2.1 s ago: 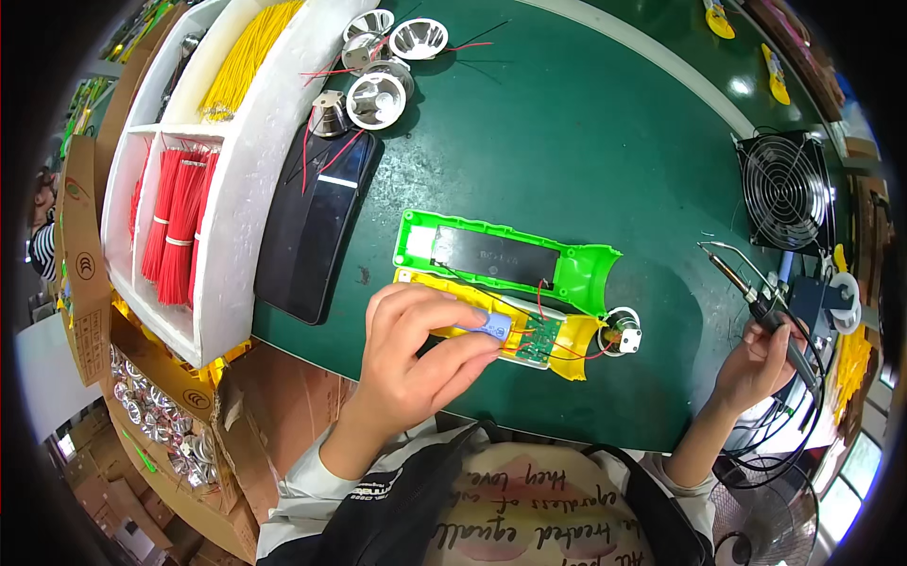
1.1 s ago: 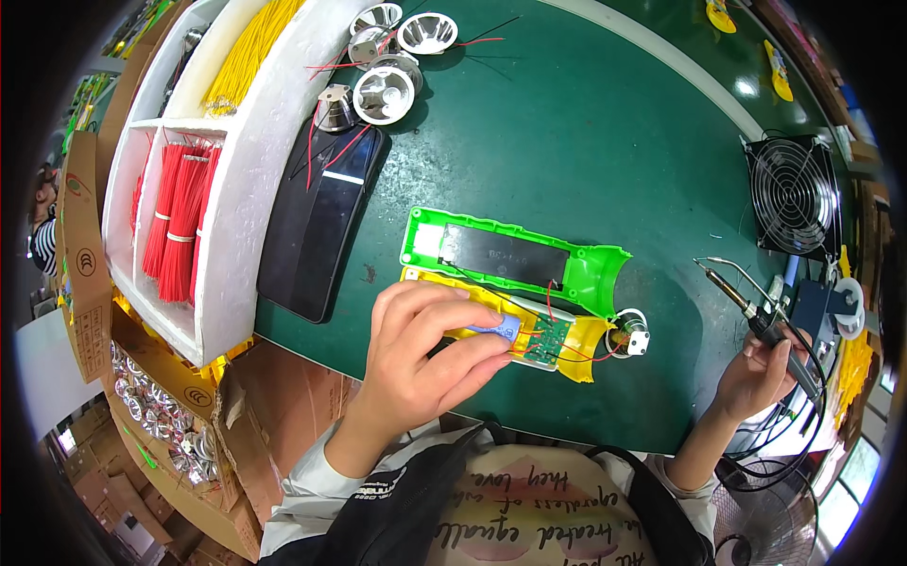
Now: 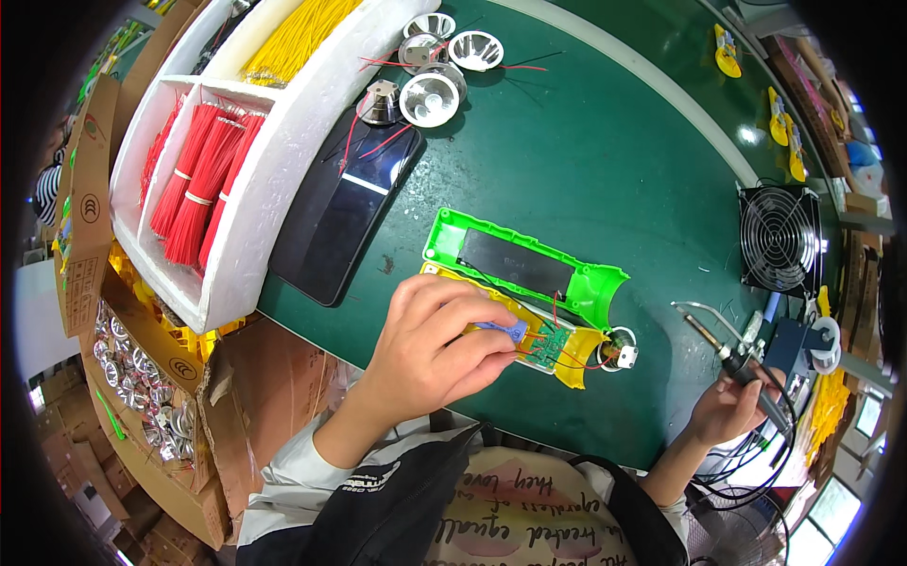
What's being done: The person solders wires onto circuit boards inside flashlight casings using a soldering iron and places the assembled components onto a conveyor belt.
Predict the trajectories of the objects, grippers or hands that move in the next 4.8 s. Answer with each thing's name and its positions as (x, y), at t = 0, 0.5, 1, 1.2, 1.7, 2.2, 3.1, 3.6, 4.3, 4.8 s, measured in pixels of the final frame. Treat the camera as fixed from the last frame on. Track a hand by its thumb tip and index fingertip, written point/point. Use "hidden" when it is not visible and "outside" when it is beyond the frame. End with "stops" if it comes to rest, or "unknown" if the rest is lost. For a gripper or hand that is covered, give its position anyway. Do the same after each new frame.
soldering iron: (740, 369) (737, 364) (739, 368) (732, 372) (657, 414) (650, 414) (650, 417) (703, 400) (746, 380) (741, 373)
left hand: (499, 352)/(499, 341) (505, 347)/(507, 340) (507, 349)/(504, 345) (504, 350)/(505, 346) (502, 352)/(504, 345) (500, 354)/(504, 346) (501, 354)/(504, 346) (501, 355)/(504, 345) (498, 285)/(505, 264) (503, 256)/(504, 225)
right hand: (759, 383)/(765, 366) (760, 378)/(760, 365) (760, 383)/(763, 368) (753, 392)/(756, 376) (659, 435)/(695, 410) (651, 435)/(684, 416) (650, 439)/(683, 416) (723, 428)/(735, 408) (759, 402)/(771, 387) (754, 388)/(762, 381)

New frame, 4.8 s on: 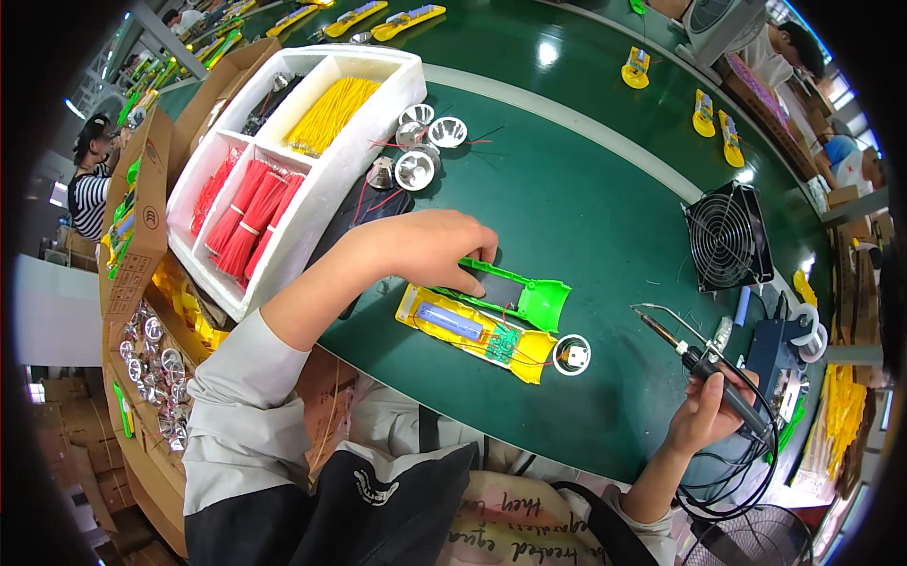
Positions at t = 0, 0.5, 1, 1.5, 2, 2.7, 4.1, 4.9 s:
soldering iron: (701, 365) (709, 362) (708, 363) (722, 367) (704, 366) (710, 372) (701, 407) (683, 394)
green flashlight cover with solar panel: (496, 287) (503, 309) (493, 340) (499, 281) (510, 30) (470, 30) stops
yellow flashlight casing with battery and circuit board: (475, 333) (475, 333) (494, 362) (492, 308) (512, 43) (478, 41) stops
silver reflector cup with wires: (571, 355) (571, 355) (574, 355) (573, 336) (544, 42) (524, 31) stops
yellow flashlight casing with battery and circuit board: (636, 68) (636, 68) (636, 68) (636, 68) (636, 68) (616, 57) (551, 291) (551, 291)
left hand: (473, 285)/(475, 263) (465, 314)/(475, 279) (480, 367)/(484, 312) (469, 322)/(474, 256) (504, 58)/(480, 39) (610, 81)/(595, 74) (486, 270)/(485, 263) (480, 335)/(479, 328)
right hand: (716, 374)/(728, 370) (726, 371)/(733, 366) (725, 370)/(731, 370) (735, 377)/(740, 376) (709, 373)/(715, 376) (716, 376)/(725, 381) (715, 412)/(716, 416) (701, 402)/(699, 402)

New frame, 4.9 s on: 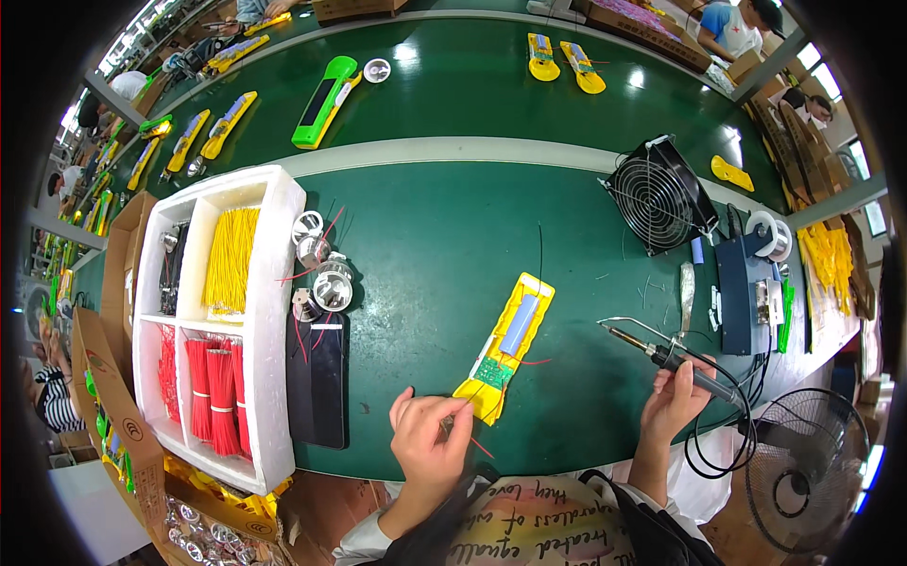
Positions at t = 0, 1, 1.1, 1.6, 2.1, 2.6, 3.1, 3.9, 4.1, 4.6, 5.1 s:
soldering iron: (670, 361) (670, 357) (675, 355) (783, 446) (761, 436) (684, 341) (644, 427) (581, 412) (578, 413) (593, 419) (647, 410)
silver reflector cup with wires: (444, 429) (452, 423) (453, 421) (446, 416) (445, 414) (452, 421) (458, 424) (463, 425) (461, 423) stops
left hand: (463, 407)/(459, 402) (477, 404)/(468, 401) (476, 405)/(468, 401) (471, 404)/(463, 400) (465, 396)/(460, 395) (474, 405)/(465, 402) (476, 402)/(471, 399) (482, 403)/(475, 401) (482, 402)/(473, 400) (479, 402)/(473, 400) (466, 405)/(468, 397)
right hand: (690, 361)/(688, 359) (691, 362)/(684, 356) (693, 359)/(684, 354) (791, 462)/(789, 458) (771, 448)/(770, 442) (703, 347)/(696, 346) (668, 435)/(674, 421) (589, 424)/(612, 414) (588, 425)/(612, 415) (605, 436)/(627, 418) (661, 415)/(665, 412)

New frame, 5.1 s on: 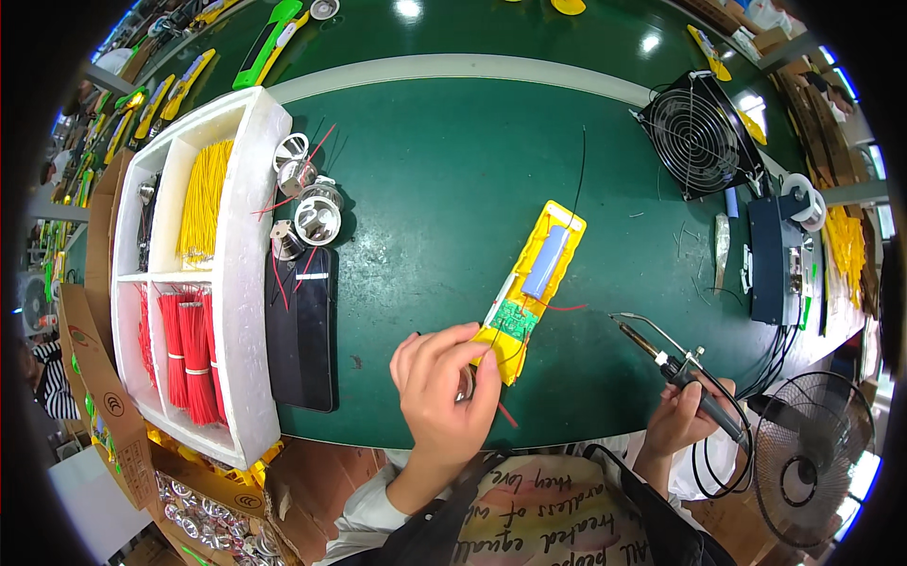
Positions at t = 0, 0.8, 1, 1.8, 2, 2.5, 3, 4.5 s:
soldering iron: (680, 375) (668, 386) (643, 389) (618, 380) (618, 381) (640, 389) (665, 395) (723, 323)
yellow flashlight casing with battery and circuit board: (531, 290) (531, 290) (531, 290) (531, 290) (531, 290) (531, 290) (530, 294) (371, 0)
silver reflector cup with wires: (466, 382) (475, 389) (480, 383) (483, 383) (484, 383) (485, 382) (476, 383) (340, 31)
left hand: (480, 360)/(484, 350) (495, 360)/(490, 358) (501, 356)/(494, 357) unknown
right hand: (695, 382)/(699, 379) (689, 399)/(694, 385) (660, 408)/(675, 389) (634, 394)/(656, 381) (632, 396)/(656, 382) (657, 406)/(680, 388) (686, 412)/(699, 394) (737, 333)/(728, 334)

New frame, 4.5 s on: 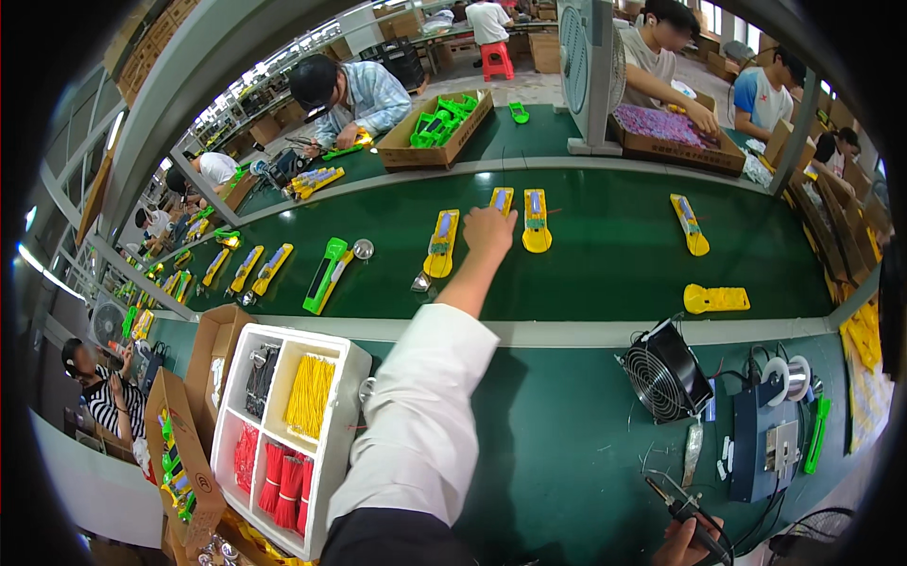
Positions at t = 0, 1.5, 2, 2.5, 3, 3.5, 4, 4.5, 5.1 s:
soldering iron: (685, 511) (691, 525) (676, 528) (664, 534) (638, 557) (570, 549) (567, 546) (567, 547) (616, 563)
yellow flashlight casing with battery and circuit board: (500, 202) (509, 494) stops
silver reflector cup with wires: hidden hidden (444, 512) (445, 534) (464, 539) (477, 538) stops
left hand: (514, 217)/(493, 217) (403, 369)/(399, 372) (448, 509)/(446, 508) (461, 522)/(460, 518) (481, 524)/(476, 522) (492, 524)/(486, 522) stops
right hand: (692, 519)/(693, 517) (700, 535)/(703, 531) (682, 532)/(677, 531) (672, 538)/(680, 538) outside/(661, 557) (569, 560)/(594, 553) (567, 558)/(592, 552) (566, 558)/(592, 554) outside

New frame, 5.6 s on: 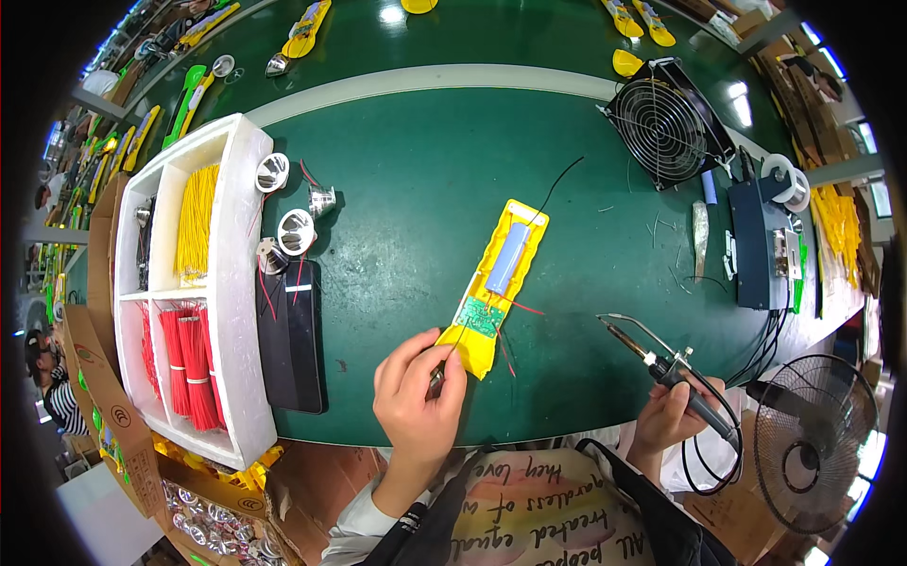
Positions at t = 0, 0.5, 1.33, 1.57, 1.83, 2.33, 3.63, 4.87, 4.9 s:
soldering iron: (666, 372) (658, 368) (591, 373) (593, 372) (594, 371) (593, 374) (801, 414) (682, 271) (680, 268)
yellow flashlight casing with battery and circuit board: (495, 287) (495, 287) (495, 287) (495, 287) (495, 287) (495, 287) (490, 290) (428, 6) (431, 4)
silver reflector cup with wires: (437, 379) (427, 377) (459, 382) hidden hidden hidden (446, 374) hidden hidden
left hand: (452, 359)/(445, 351) (453, 384)/(450, 374) (473, 354)/(471, 350) (476, 353)/(473, 350) (485, 357)/(477, 351) unknown
right hand: (687, 382)/(688, 377) (679, 378)/(684, 372) (603, 387)/(626, 370) (611, 389)/(628, 371) (609, 385)/(630, 370) (608, 389)/(631, 375) (806, 429)/(810, 424) (685, 277)/(692, 278) (687, 275)/(693, 277)

